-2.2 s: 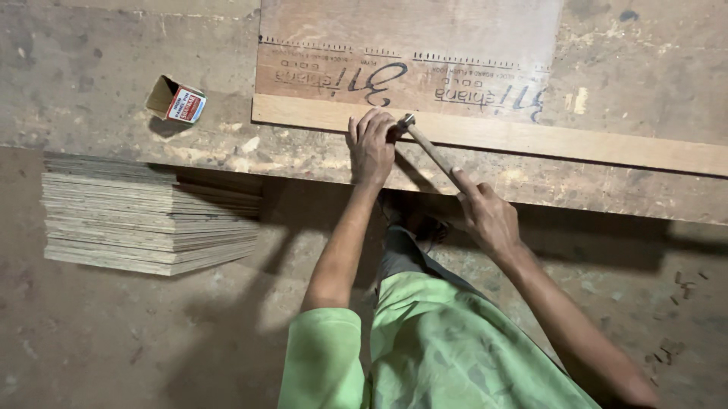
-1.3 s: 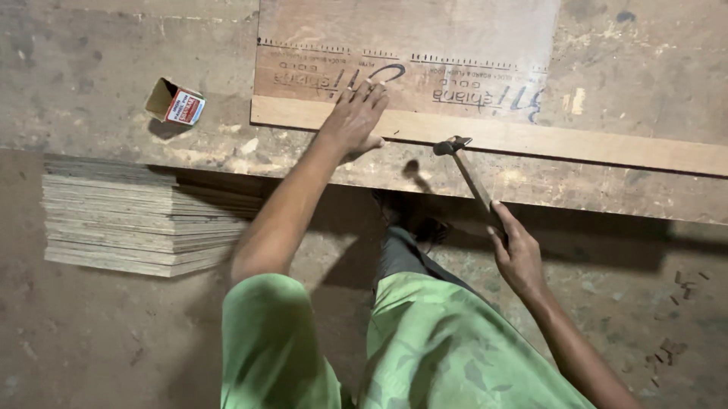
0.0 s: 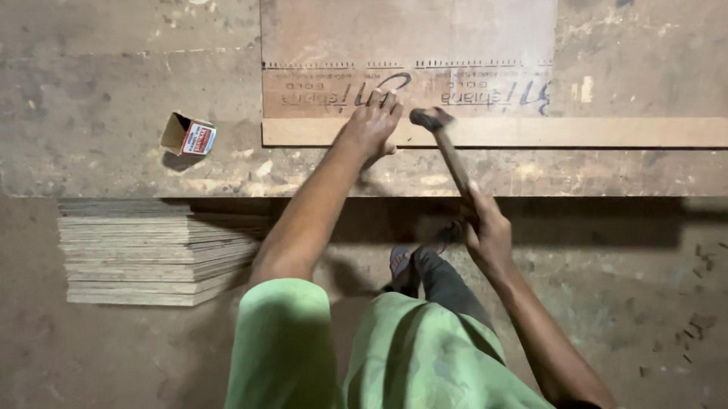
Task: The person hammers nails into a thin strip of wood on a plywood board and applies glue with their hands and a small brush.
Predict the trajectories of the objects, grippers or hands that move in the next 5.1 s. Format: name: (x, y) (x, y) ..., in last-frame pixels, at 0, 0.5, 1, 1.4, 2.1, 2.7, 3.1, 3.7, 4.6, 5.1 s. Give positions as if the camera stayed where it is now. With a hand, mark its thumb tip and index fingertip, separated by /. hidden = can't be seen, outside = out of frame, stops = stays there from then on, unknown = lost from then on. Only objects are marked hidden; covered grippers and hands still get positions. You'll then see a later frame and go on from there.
hammer with wooden handle: (453, 162) (497, 216) (453, 177) (443, 179) (495, 175) (450, 168) (425, 167) (419, 174) (538, 219) (618, 240)
left hand: (393, 151)/(395, 107) (391, 158)/(395, 111) (389, 152)/(397, 115) (391, 156)/(395, 110) (392, 154)/(393, 123) (212, 153)/(208, 137) (210, 153)/(210, 150) (206, 156)/(205, 153) (418, 150)/(421, 145) (562, 151)/(563, 146)
right hand: (472, 222)/(472, 197) (477, 232)/(480, 206) (480, 224)/(474, 205) (482, 226)/(471, 192) (502, 221)/(515, 186) (449, 210)/(471, 179) (427, 211)/(448, 180) (418, 214)/(439, 186) (518, 256)/(545, 238) (601, 277)/(629, 257)

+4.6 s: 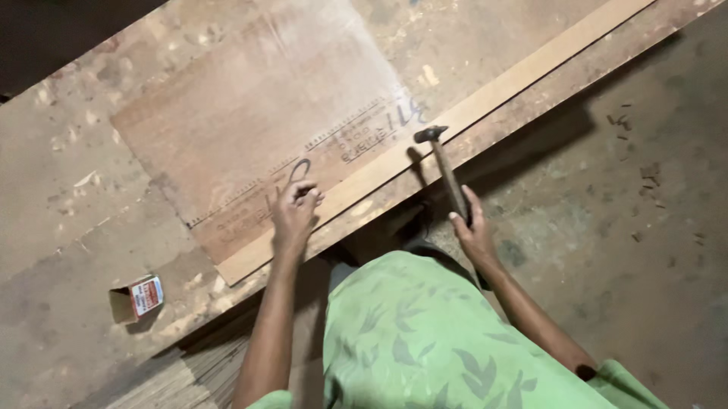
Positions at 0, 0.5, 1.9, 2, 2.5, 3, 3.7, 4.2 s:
hammer with wooden handle: (448, 178) (518, 154) (473, 124) (493, 107) (533, 119) (487, 128) (452, 159) (387, 232)
left hand: (316, 191)/(317, 185) (425, 119)/(424, 115) (409, 116)/(396, 93) (409, 115)/(395, 94) (410, 116)/(396, 94) (407, 115)/(395, 94) (206, 251)/(195, 246) (207, 274)/(201, 267)
right hand: (453, 216)/(464, 188) (527, 189)/(536, 161) (508, 161)/(503, 126) (524, 151)/(532, 118) (539, 150)/(540, 124) (509, 164)/(508, 135) (481, 190)/(473, 158) (422, 262)/(412, 230)

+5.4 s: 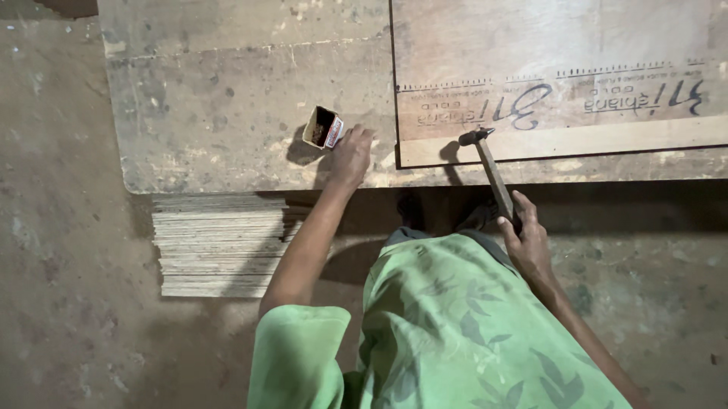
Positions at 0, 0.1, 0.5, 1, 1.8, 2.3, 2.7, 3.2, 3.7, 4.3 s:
hammer with wooden handle: (495, 178) (496, 178) (500, 178) (500, 177) (447, 164) (474, 171) (493, 187) (475, 184) (439, 173) (555, 237)
left hand: (364, 142)/(372, 131) (364, 141)/(372, 131) (379, 131)/(385, 123) (408, 144)/(407, 140) (404, 145)/(406, 138) (408, 163)/(389, 133) (368, 159)/(356, 137) (361, 153)/(361, 147) (365, 148)/(362, 136) (480, 160)/(479, 155)
right hand: (503, 221)/(519, 194) (502, 219)/(519, 192) (504, 220)/(522, 192) (503, 220)/(523, 193) (473, 210)/(470, 178) (478, 209)/(486, 183) (476, 204)/(479, 182) (480, 205)/(478, 192) (464, 216)/(463, 185) (553, 281)/(572, 253)

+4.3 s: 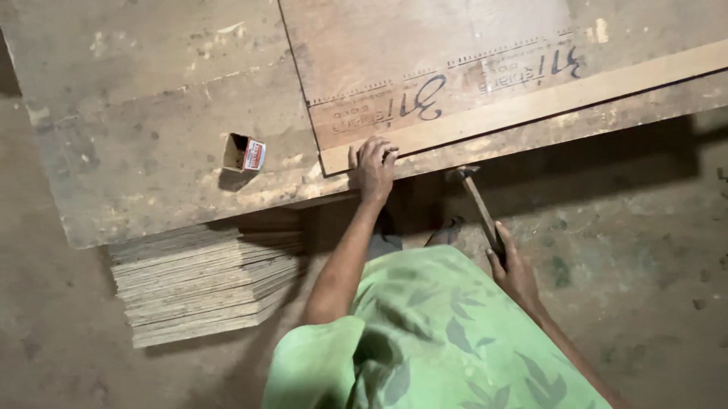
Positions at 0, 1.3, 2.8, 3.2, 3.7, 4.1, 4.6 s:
hammer with wooden handle: (481, 209) (442, 171) (512, 179) (598, 146) (599, 144) (602, 139) (609, 121)
left hand: (396, 152)/(394, 148) (386, 145)/(384, 139) (422, 138)/(421, 130) (494, 115)/(493, 107) (517, 98)/(517, 93) (513, 96)/(515, 91) (510, 98)/(513, 93)
right hand: (488, 250)/(499, 221) (461, 216)/(466, 183) (524, 218)/(533, 192) (600, 185)/(615, 159) (600, 183)/(615, 157) (605, 180)/(618, 154) (615, 168)/(632, 137)

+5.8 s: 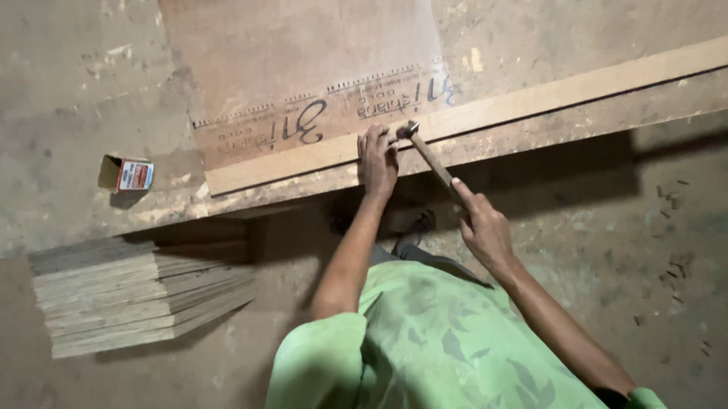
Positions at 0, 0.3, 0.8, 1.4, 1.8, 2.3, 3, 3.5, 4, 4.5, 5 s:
hammer with wooden handle: (435, 164) (432, 166) (435, 166) (445, 174) (437, 165) (437, 187) (413, 191) (441, 191) (439, 192) (440, 195) (424, 192)
left hand: (395, 147)/(391, 138) (362, 149)/(347, 129) (361, 147)/(346, 126) (361, 148)/(345, 127) (365, 153)/(348, 131) (211, 178)/(210, 171) (149, 186)/(149, 181) (158, 177)/(158, 173) (160, 180)/(157, 172) (225, 172)/(225, 154) (181, 187)/(186, 180)
right hand: (460, 216)/(455, 182) (461, 211)/(456, 181) (460, 211)/(453, 178) (453, 211)/(456, 182) (453, 210)/(458, 175) (440, 232)/(454, 199) (420, 224)/(425, 193) (439, 234)/(455, 204) (439, 237)/(455, 207) (437, 237)/(454, 208) (418, 235)/(435, 203)

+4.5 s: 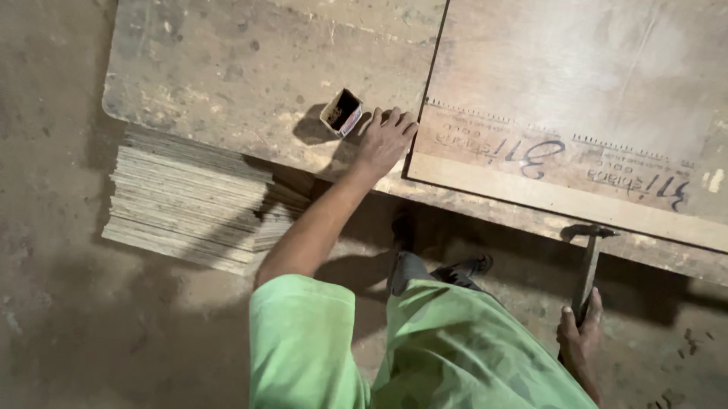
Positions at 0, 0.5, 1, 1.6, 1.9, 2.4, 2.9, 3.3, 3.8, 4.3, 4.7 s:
hammer with wooden handle: (588, 273) (588, 266) (577, 285) (570, 288) (583, 290) (579, 280) (564, 259) (504, 216) (513, 216) (506, 229) (513, 230)
left hand: (400, 137)/(410, 120) (363, 133)/(369, 128) (343, 131)/(343, 119) (337, 129)/(338, 120) (400, 152)/(396, 139) (466, 178)/(468, 170) (472, 180)/(470, 175) (468, 180)/(468, 173) (457, 174)/(458, 148) (454, 173)/(455, 149) (453, 174)/(452, 150)
right hand: (565, 309)/(594, 291) (561, 303)/(589, 282) (554, 321)/(580, 300) (549, 320)/(576, 303) (558, 314)/(588, 297) (557, 309)/(582, 292) (551, 303)/(577, 274) (519, 269)/(524, 238) (530, 277)/(530, 238) (526, 287)/(526, 248) (523, 273)/(533, 244)

